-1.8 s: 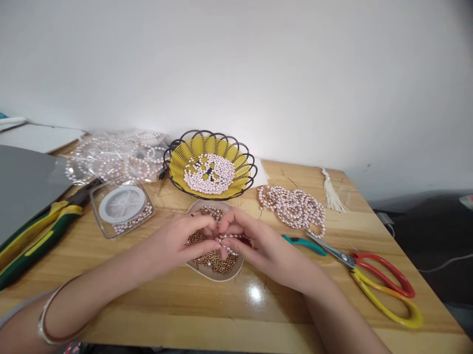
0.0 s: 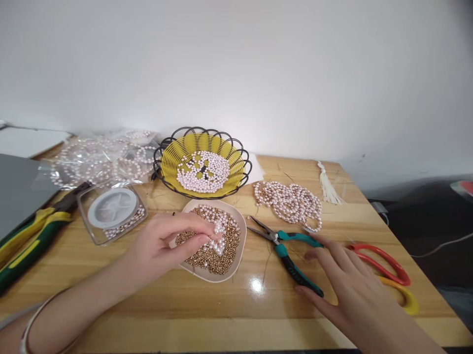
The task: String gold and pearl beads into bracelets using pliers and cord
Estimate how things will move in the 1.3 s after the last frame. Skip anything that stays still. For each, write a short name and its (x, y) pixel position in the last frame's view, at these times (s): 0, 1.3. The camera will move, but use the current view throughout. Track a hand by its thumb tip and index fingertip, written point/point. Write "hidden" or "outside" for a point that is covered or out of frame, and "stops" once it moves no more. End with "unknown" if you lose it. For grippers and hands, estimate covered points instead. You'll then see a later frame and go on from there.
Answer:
teal-handled needle-nose pliers: (285, 246) (311, 262)
left hand: (205, 236)/(217, 240) (204, 245)/(212, 253)
right hand: (302, 276)/(306, 259) (314, 281)/(314, 251)

